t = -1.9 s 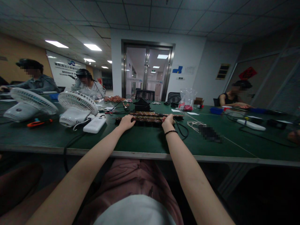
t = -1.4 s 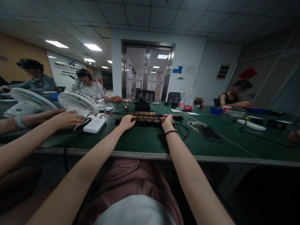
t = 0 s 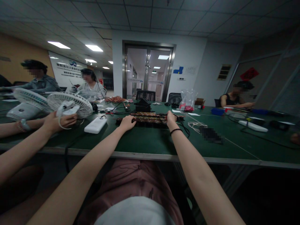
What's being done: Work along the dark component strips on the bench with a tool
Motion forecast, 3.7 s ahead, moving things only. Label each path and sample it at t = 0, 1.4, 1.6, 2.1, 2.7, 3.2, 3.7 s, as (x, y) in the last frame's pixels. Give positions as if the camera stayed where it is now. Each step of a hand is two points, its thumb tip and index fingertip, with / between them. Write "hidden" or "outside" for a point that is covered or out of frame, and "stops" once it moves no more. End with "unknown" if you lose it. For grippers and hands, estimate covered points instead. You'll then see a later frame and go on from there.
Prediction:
left hand: (135, 122)/(135, 120) (135, 122)/(136, 120) (135, 122)/(136, 120) (135, 122)/(136, 120) (135, 122)/(136, 120) (135, 122)/(136, 120) (161, 129)/(153, 133)

